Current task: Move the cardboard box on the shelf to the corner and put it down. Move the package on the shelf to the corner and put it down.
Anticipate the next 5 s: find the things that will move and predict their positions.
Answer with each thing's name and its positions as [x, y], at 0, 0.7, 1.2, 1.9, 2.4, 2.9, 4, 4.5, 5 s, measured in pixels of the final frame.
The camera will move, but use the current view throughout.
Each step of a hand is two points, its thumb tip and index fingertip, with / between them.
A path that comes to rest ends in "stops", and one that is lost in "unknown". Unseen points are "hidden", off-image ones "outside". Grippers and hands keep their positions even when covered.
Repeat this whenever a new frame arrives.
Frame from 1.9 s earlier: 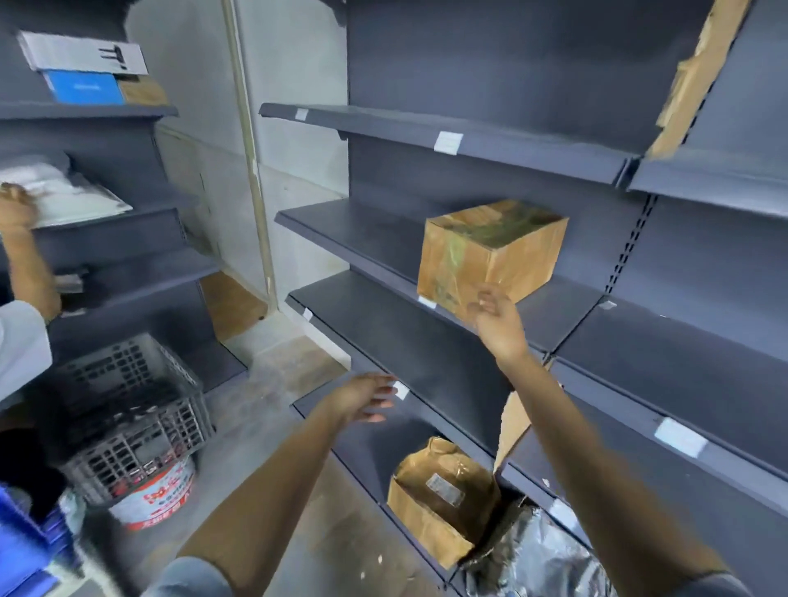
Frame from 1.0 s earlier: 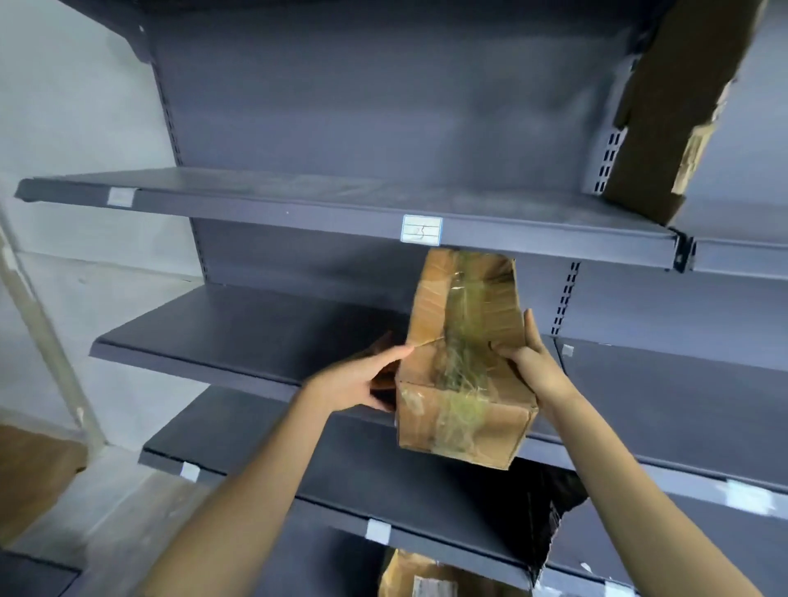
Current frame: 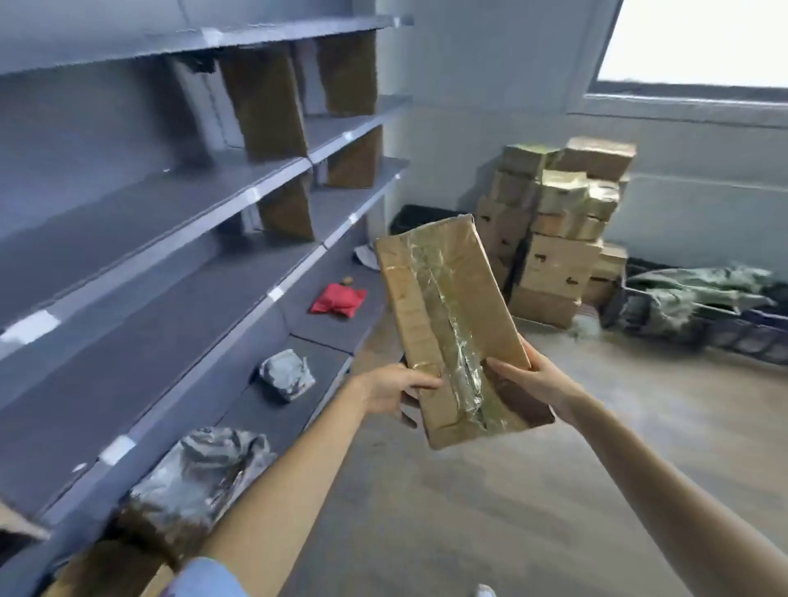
long taped cardboard box: [458, 330] [587, 281] [592, 206] [612, 152] [585, 167] [590, 173] [586, 178] [591, 165] [568, 177]
left hand: [443, 389]/[444, 387] [580, 275]/[575, 287] [581, 194]/[581, 205] [612, 160]/[614, 161] [612, 169]/[612, 173] [566, 142]/[564, 142] [579, 145]/[567, 142] [568, 160]/[555, 156] [521, 213]/[509, 218]
right hand: [487, 364]/[493, 324] [615, 278]/[625, 268] [617, 187]/[617, 198] [654, 131]/[673, 148] [630, 138]/[637, 131] [629, 150]/[635, 150] [638, 152]/[635, 153] [612, 142]/[606, 130] [541, 181]/[529, 184]

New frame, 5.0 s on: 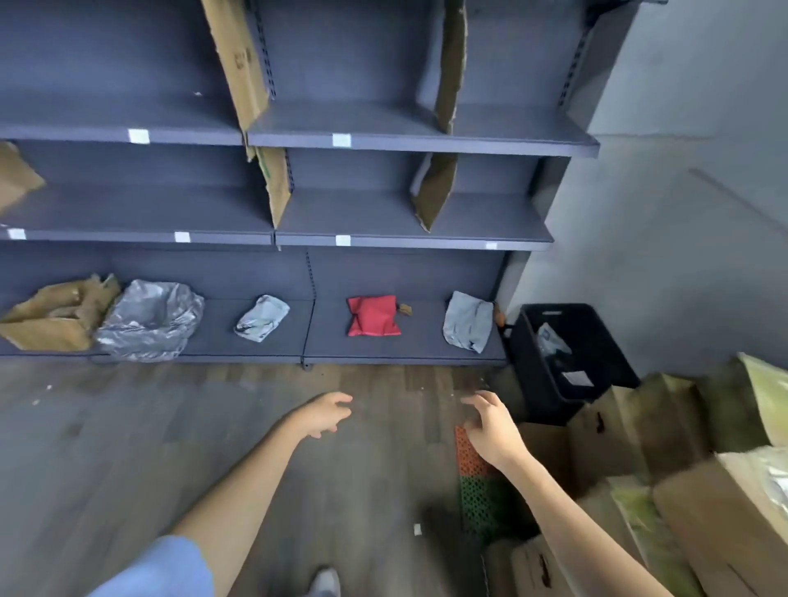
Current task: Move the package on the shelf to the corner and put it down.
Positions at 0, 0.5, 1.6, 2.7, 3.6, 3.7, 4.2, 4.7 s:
flat light grey mailer: [468, 321] [468, 321] [471, 315] [549, 350] [757, 496] outside outside outside
left hand: [346, 409]/[351, 398] [334, 366]/[342, 368] [472, 346]/[474, 350] [537, 336]/[546, 345] [599, 312]/[602, 325] [605, 315]/[608, 330] [587, 312]/[591, 322] [413, 284]/[410, 292]
right hand: [473, 423]/[460, 401] [426, 371]/[419, 369] [504, 377]/[501, 372] [577, 333]/[579, 324] unknown

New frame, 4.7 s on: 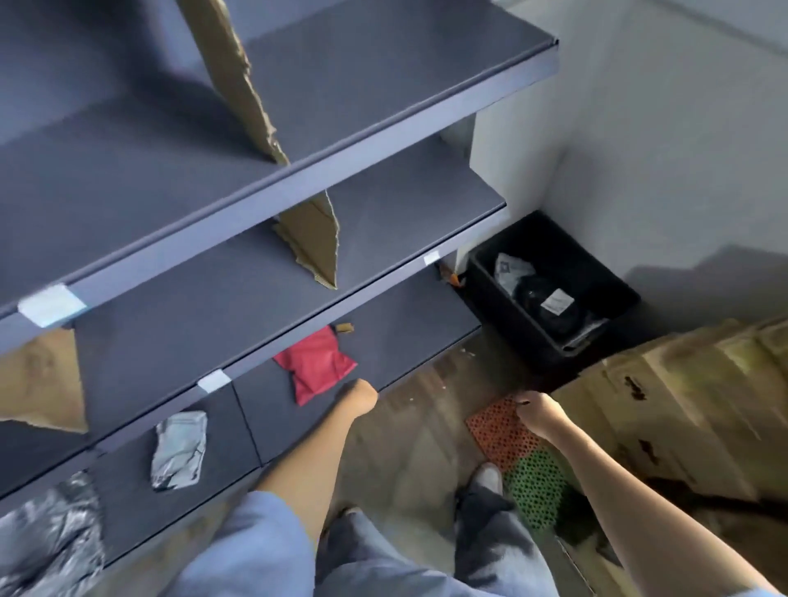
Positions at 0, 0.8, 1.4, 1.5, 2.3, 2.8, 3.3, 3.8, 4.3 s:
red plastic mailer: [315, 362] [315, 362] [328, 379] [345, 404] outside outside outside stops
left hand: [363, 397]/[364, 401] [305, 432]/[309, 419] [325, 417]/[331, 397] [332, 436]/[343, 416] [701, 455]/[734, 480] outside outside outside outside
right hand: [521, 407]/[513, 400] [407, 487]/[406, 483] [393, 453]/[389, 454] [380, 451]/[381, 455] outside outside outside [343, 568]/[321, 529] outside

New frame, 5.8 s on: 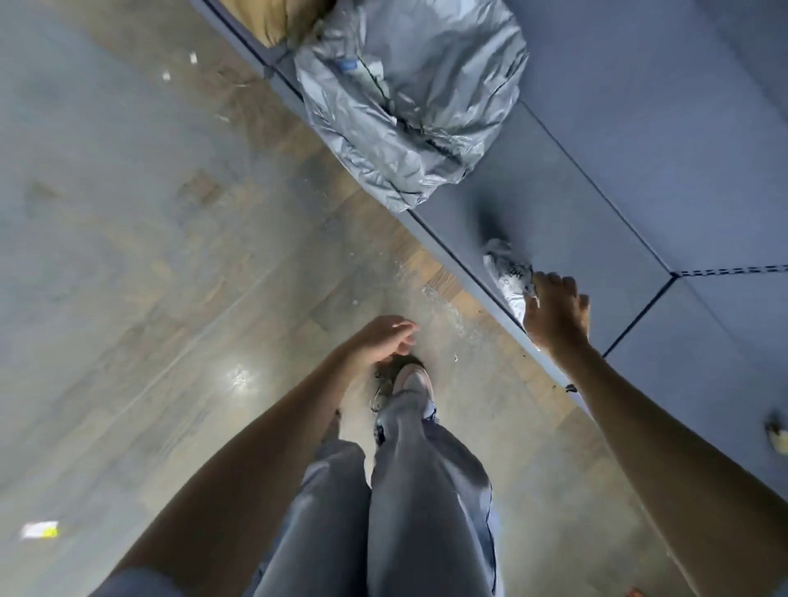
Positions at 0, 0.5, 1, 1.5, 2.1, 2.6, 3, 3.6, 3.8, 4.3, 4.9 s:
left hand: [413, 327]/[417, 334] outside unknown
right hand: [535, 295]/[536, 279] outside unknown

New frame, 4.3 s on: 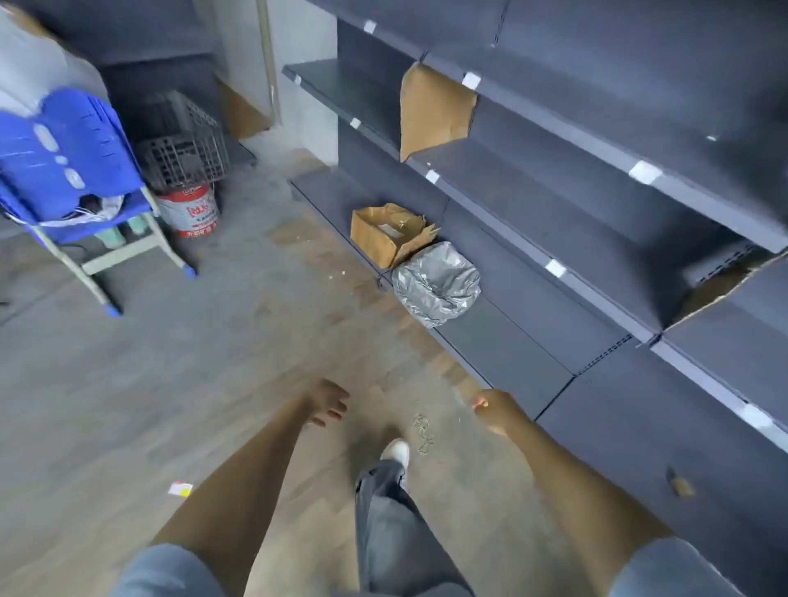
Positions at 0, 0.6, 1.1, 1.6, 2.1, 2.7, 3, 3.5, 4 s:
large silver-grey plastic package: [436, 283] [436, 283] [436, 283] [438, 281] [435, 300] [408, 305] [500, 379] outside hidden
left hand: [343, 394]/[346, 401] [359, 237]/[363, 244] [330, 237]/[334, 236] [338, 289]/[342, 294] [348, 284]/[348, 292] [411, 228]/[415, 237] [473, 296]/[501, 306] outside unknown
right hand: [480, 407]/[474, 408] [469, 247]/[467, 257] [408, 239]/[407, 247] [407, 275]/[412, 272] [419, 274]/[424, 277] [425, 253]/[429, 259] [505, 318]/[511, 319] outside unknown

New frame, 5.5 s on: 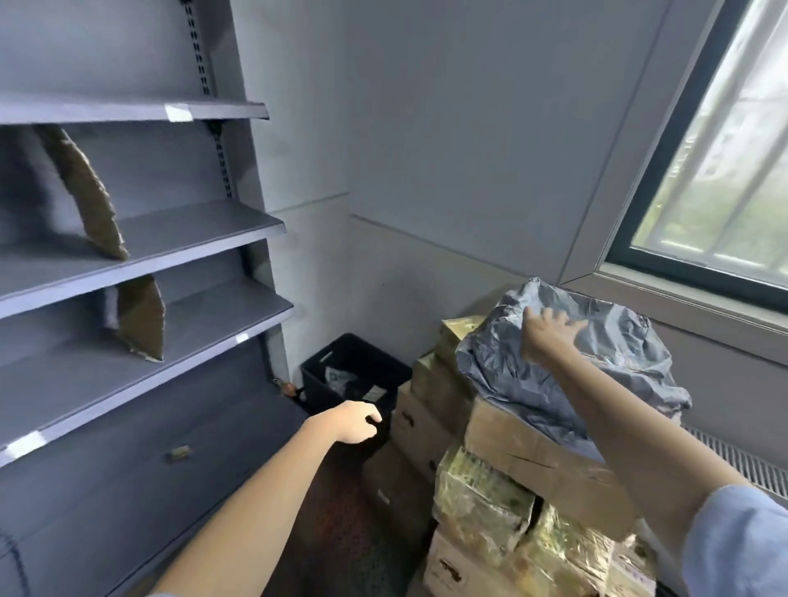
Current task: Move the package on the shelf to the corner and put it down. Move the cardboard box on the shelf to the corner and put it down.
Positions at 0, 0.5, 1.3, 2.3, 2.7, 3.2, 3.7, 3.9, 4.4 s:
left hand: [374, 424]/[379, 417] outside unknown
right hand: [533, 353]/[533, 315] [12, 569]/[5, 559] unknown

